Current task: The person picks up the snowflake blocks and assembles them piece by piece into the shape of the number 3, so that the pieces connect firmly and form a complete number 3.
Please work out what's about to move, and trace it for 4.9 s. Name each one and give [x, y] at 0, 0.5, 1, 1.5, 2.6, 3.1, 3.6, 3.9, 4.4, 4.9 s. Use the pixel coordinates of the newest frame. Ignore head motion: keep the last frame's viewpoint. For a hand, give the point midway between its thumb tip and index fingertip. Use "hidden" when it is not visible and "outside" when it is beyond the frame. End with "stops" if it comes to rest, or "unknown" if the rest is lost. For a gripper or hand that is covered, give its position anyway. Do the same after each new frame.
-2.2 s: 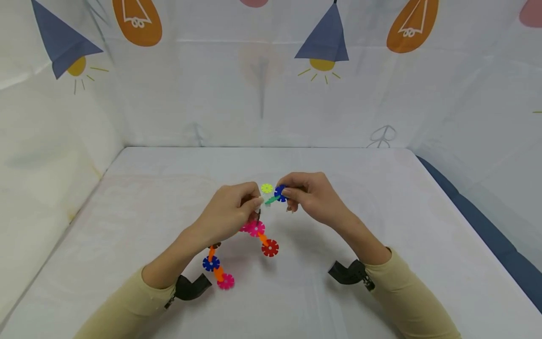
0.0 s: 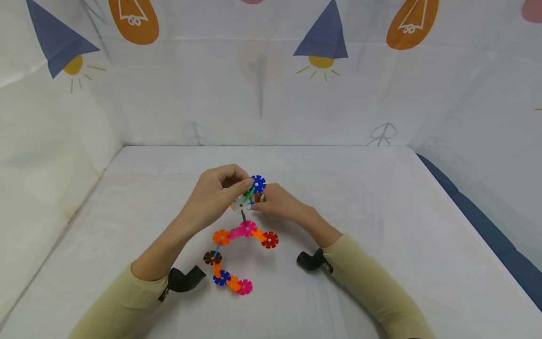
light blue snowflake block: [252, 204] [252, 205] [252, 211] [253, 200] [269, 173] stops
right hand: [252, 207] [248, 205] [250, 206] [255, 199] [275, 173] [271, 177] [268, 180] stops

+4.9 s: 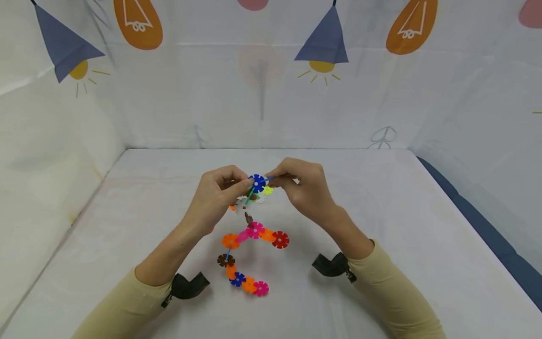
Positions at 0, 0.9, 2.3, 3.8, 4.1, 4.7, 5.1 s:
light blue snowflake block: [270, 178] [261, 178] [262, 180] [258, 175] [259, 177] [258, 183] [257, 185]
yellow snowflake block: [268, 190] [268, 190] [272, 196] [273, 171] [273, 171] [269, 176] [268, 178]
right hand: [268, 181] [264, 181] [269, 200] [276, 170] [276, 170] [272, 176] [271, 178]

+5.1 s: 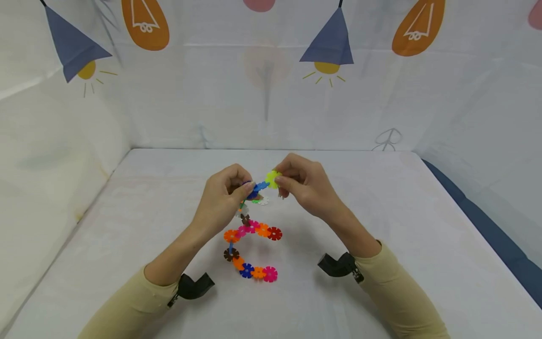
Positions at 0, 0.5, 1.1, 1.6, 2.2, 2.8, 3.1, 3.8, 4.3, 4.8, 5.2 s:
light blue snowflake block: [262, 186] [263, 185] [253, 189] [250, 191] [247, 193] [248, 193] [248, 194] [248, 194] [247, 192] [245, 192] [242, 191]
yellow snowflake block: [273, 179] [272, 177] [261, 181] [254, 181] [257, 181] [258, 183] [259, 183] [259, 184] [257, 182] stops
white snowflake block: [263, 201] [263, 201] [263, 201] [263, 201] [265, 201] [266, 201] [264, 203] [260, 206] [264, 209] [265, 205] [267, 189]
right hand: [275, 179] [275, 177] [264, 184] [264, 182] [262, 202] [262, 209] [264, 212] [258, 215] [261, 219] [263, 209] [270, 193]

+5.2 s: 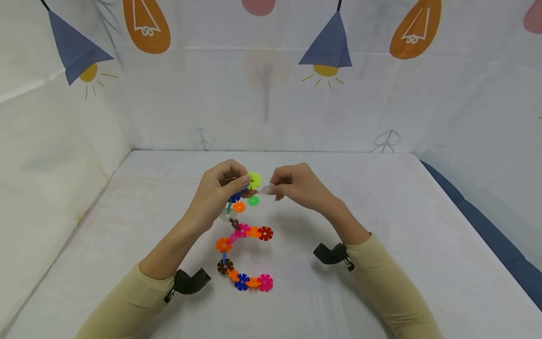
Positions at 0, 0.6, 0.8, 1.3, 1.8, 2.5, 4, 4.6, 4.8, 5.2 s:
multicolored snowflake block chain: [242, 231] [241, 231] [240, 232] [241, 234] [241, 234] [242, 234] [242, 236] [248, 239] stops
yellow snowflake block: [253, 181] [254, 182] [252, 182] [255, 184] [254, 185] [254, 184] [241, 185] [248, 187] stops
white snowflake block: [267, 189] [268, 184] [266, 184] [266, 188] [263, 192] [262, 189] [249, 180] [258, 183] stops
green snowflake block: [253, 201] [253, 201] [253, 201] [253, 201] [253, 201] [253, 201] [253, 201] [257, 203] [261, 203] [267, 206]
right hand: [269, 193] [270, 190] [269, 191] [272, 194] [276, 194] [272, 189] [253, 197] [251, 207] [254, 206] [262, 212]

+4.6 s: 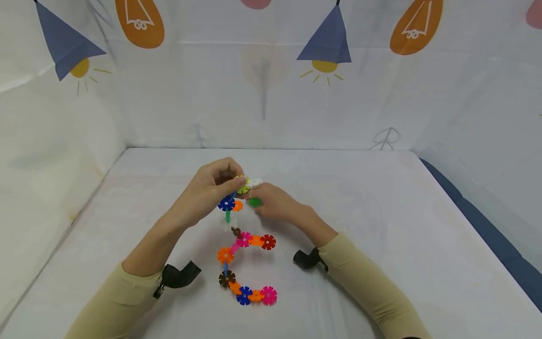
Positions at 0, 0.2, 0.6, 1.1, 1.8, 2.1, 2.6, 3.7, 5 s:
green snowflake block: [254, 202] [258, 203] [264, 206] [269, 214] [278, 185] [278, 174] [271, 179] [265, 182] [267, 184]
right hand: [248, 206] [251, 205] [260, 211] [263, 210] [275, 178] [277, 168] [275, 176] [269, 181] [269, 183]

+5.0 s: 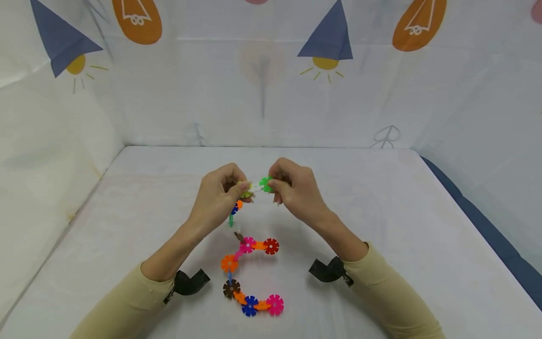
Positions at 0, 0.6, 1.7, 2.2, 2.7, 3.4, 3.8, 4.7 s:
yellow snowflake block: [246, 193] hidden hidden hidden hidden [225, 198] stops
green snowflake block: [266, 185] [256, 181] [252, 184] [263, 190] [258, 187] [244, 185] stops
orange snowflake block: [238, 204] [238, 204] [238, 204] [238, 209] [244, 215] [256, 194] [260, 185] [260, 183]
left hand: [247, 187] [250, 183] [246, 185] [258, 192] [254, 190] [241, 186] stops
right hand: [268, 183] [259, 182] [238, 205] [233, 210] [241, 220] [257, 198] [263, 190] [262, 189]

